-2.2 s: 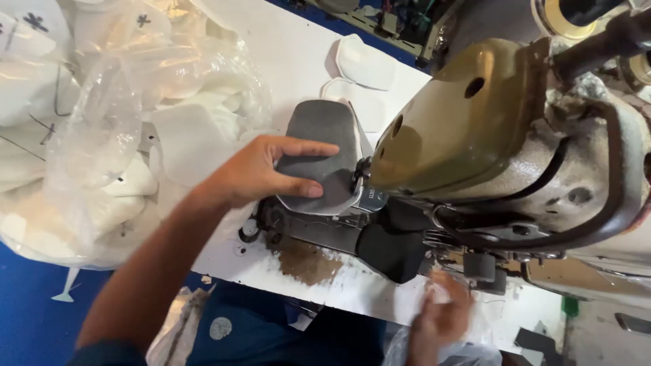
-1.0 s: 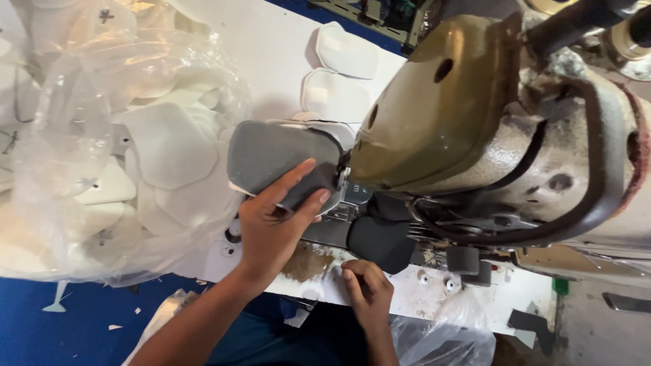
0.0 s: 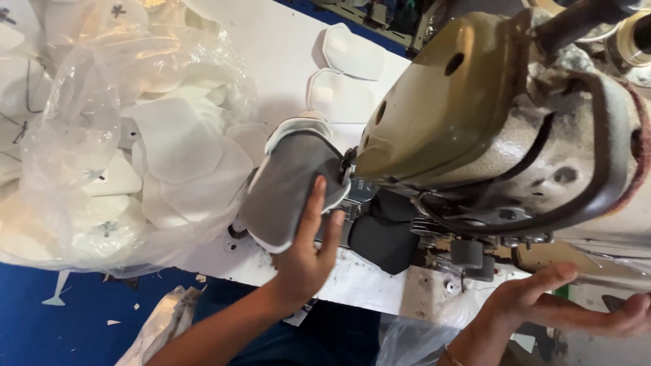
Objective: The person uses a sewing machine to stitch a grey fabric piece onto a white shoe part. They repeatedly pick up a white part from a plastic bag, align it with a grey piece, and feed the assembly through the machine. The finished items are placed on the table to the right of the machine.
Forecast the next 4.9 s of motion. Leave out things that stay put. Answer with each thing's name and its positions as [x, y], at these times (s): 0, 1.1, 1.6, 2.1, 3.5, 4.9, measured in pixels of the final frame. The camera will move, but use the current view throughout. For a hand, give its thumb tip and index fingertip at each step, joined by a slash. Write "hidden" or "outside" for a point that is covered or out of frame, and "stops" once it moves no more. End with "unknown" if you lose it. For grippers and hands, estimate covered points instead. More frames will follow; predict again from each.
grey and white shoe part assembly: [292, 190] [329, 160] stops
grey fabric piece: hidden hidden hidden hidden [387, 294] [318, 317]
white shoe part: [175, 138] [175, 138] [175, 138] [175, 138] [131, 162] [317, 324]
left hand: [340, 219]/[322, 182] [299, 196]/[292, 162] [326, 235]/[330, 221] [356, 283]/[363, 273] [149, 172]/[126, 166] [306, 327]/[312, 302]
right hand: [580, 270]/[643, 289] [458, 248]/[480, 245] [410, 204]/[413, 196] [432, 171]/[438, 162] [401, 300]/[400, 289] [345, 342]/[347, 336]

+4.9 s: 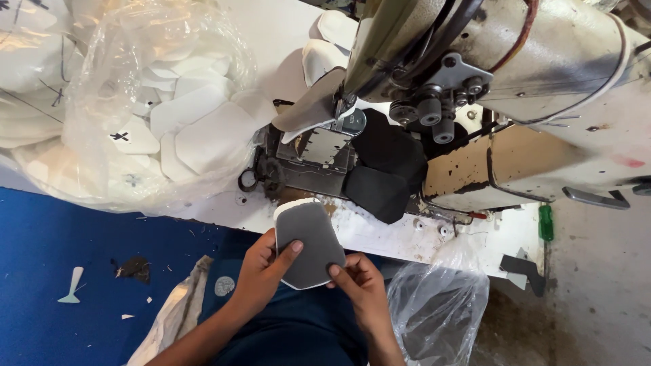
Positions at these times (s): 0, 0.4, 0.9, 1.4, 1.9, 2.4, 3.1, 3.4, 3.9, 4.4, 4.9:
grey fabric piece: [308, 245] [307, 245] [310, 234] [305, 145] [296, 98] [297, 92] [285, 97] [283, 108] [283, 94] [282, 107] [291, 125]
white shoe part: [306, 241] [305, 241] [309, 231] [301, 140] [295, 98] [297, 94] [285, 98] [282, 109] [281, 95] [282, 109] [291, 128]
left hand: [297, 246]/[302, 230] [295, 246]/[300, 232] [311, 252]/[318, 228] [316, 163]/[313, 137] [299, 122]/[311, 94] [299, 113]/[317, 83] [305, 122]/[293, 83] [307, 137]/[300, 106] [314, 125]/[301, 92] [317, 139]/[305, 113] [343, 168]/[312, 124]
right hand: [334, 269]/[336, 266] [334, 270]/[337, 254] [338, 265]/[340, 248] [342, 179]/[345, 163] [534, 191]/[563, 188] [484, 208]/[488, 200] [337, 215]/[337, 215] [338, 216]/[338, 217] [337, 216]/[336, 217] [428, 215]/[440, 212] [522, 183]/[570, 194]

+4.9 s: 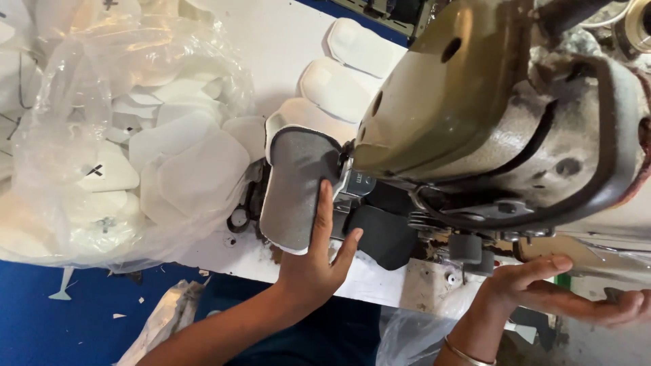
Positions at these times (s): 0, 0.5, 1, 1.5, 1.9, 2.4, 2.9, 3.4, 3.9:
grey fabric piece: [298, 189] [309, 155] [322, 158] stops
white shoe part: [298, 191] [309, 159] [321, 165] stops
grey fabric piece: [382, 236] [382, 236] [393, 235] [352, 284] [347, 281] [349, 290] [304, 275] [337, 314] [341, 324]
white shoe part: [203, 171] [203, 171] [203, 171] [203, 171] [203, 171] [203, 171] [203, 171] [192, 188] [226, 228]
grey fabric piece: hidden hidden [392, 235] [354, 279] [349, 274] [354, 281] [418, 222] [409, 223] [409, 223]
left hand: [357, 237]/[323, 187] [323, 192]/[322, 158] [329, 286]/[333, 268] [341, 285]/[344, 280] [349, 307]/[345, 304] [342, 307]/[342, 304] [282, 265]/[280, 266] [240, 201]/[210, 175] [200, 242]/[195, 239]
right hand: [570, 263]/[634, 294] [553, 272]/[610, 295] [405, 243]/[425, 229] [350, 318]/[364, 302] [349, 320]/[362, 298] [352, 314]/[361, 294] [403, 240]/[435, 218] [347, 305]/[349, 288] [359, 325]/[355, 298]

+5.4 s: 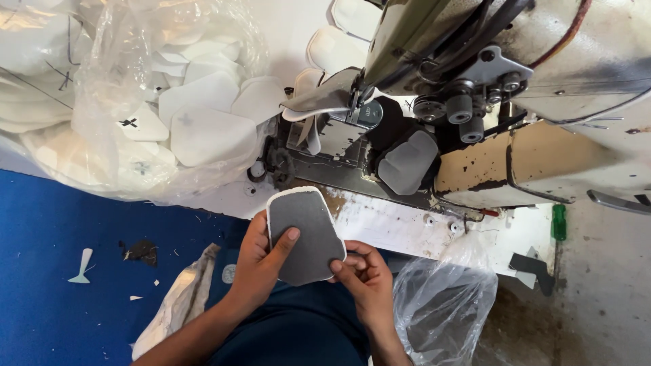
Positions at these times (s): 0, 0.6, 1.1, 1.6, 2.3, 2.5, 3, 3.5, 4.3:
grey fabric piece: [305, 237] [316, 191] [317, 95] [306, 79] [296, 80] [296, 92] [299, 82] [292, 96] [314, 99]
white shoe part: [305, 234] [315, 189] [315, 95] [305, 85] [296, 84] [296, 97] [298, 85] [290, 100] [314, 103]
left hand: [293, 231]/[290, 209] [325, 216]/[329, 194] [321, 127]/[326, 97] [306, 115]/[323, 83] [315, 118]/[306, 74] [320, 129]/[312, 98] [329, 116]/[322, 85] [324, 134]/[317, 105] [304, 155]/[310, 137]
right hand: [338, 265]/[345, 245] [351, 226]/[362, 205] [367, 160]/[376, 140] [543, 198]/[569, 202] [361, 208]/[368, 205] [365, 205]/[370, 205] [364, 203]/[368, 204] [516, 203]/[564, 207] [549, 180]/[576, 193]

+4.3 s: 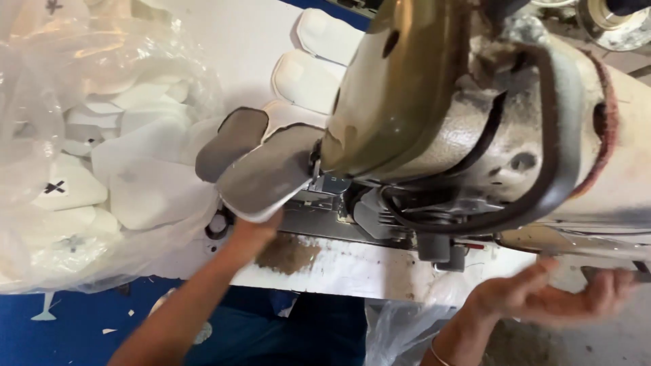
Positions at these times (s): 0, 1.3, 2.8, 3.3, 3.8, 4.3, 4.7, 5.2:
grey fabric piece: [376, 213] [359, 279] [280, 338] [281, 328] [292, 277] [284, 168] [274, 165] [268, 150]
white shoe part: [158, 193] [161, 207] [279, 326] [282, 318] [294, 268] [285, 165] [276, 165] [269, 152]
left hand: [281, 205]/[287, 184] [181, 219]/[174, 191] [265, 334]/[270, 308] [262, 329]/[257, 290] [308, 312]/[310, 291] [291, 205]/[298, 162] [275, 206]/[299, 162] [281, 193]/[287, 136]
right hand: [561, 258]/[590, 272] [376, 282]/[383, 270] [316, 346]/[315, 339] [318, 345]/[322, 325] [336, 301]/[350, 276] [367, 220]/[385, 202] [553, 290]/[574, 299] [376, 262]/[385, 259]

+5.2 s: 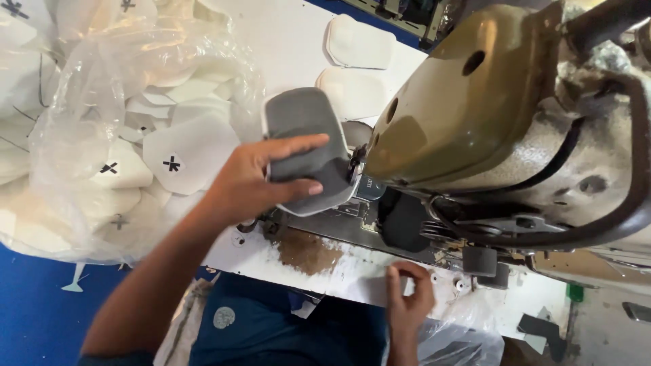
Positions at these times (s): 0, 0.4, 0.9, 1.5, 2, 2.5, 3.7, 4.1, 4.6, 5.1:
grey fabric piece: [308, 150] [295, 164] [298, 159] [296, 173] [310, 183] [305, 149] [329, 160] stops
white shoe part: [308, 153] [295, 166] [297, 162] [296, 176] [309, 185] [305, 154] [328, 168] stops
grey fabric piece: [405, 222] [405, 222] [405, 222] [405, 222] [405, 222] [405, 222] [346, 290] [328, 289] [312, 276] [363, 317]
grey fabric piece: hidden hidden hidden hidden hidden hidden [348, 291] [332, 289] [431, 223] [415, 244]
left hand: [317, 191]/[326, 139] [323, 203]/[316, 161] [336, 195]/[329, 159] [331, 207]/[325, 179] [366, 230]/[336, 183] [324, 200]/[319, 166] [340, 321]/[344, 310] [327, 314]/[327, 305] [289, 278]/[295, 271] [207, 193]/[197, 172]
right hand: [395, 268]/[405, 265] [367, 263]/[373, 262] [367, 264]/[373, 264] [484, 289]/[516, 304] [579, 273]/[637, 297] [585, 288]/[616, 306] [353, 331]/[353, 316] [344, 318]/[342, 312] [441, 238]/[463, 236] [363, 307]/[367, 287]

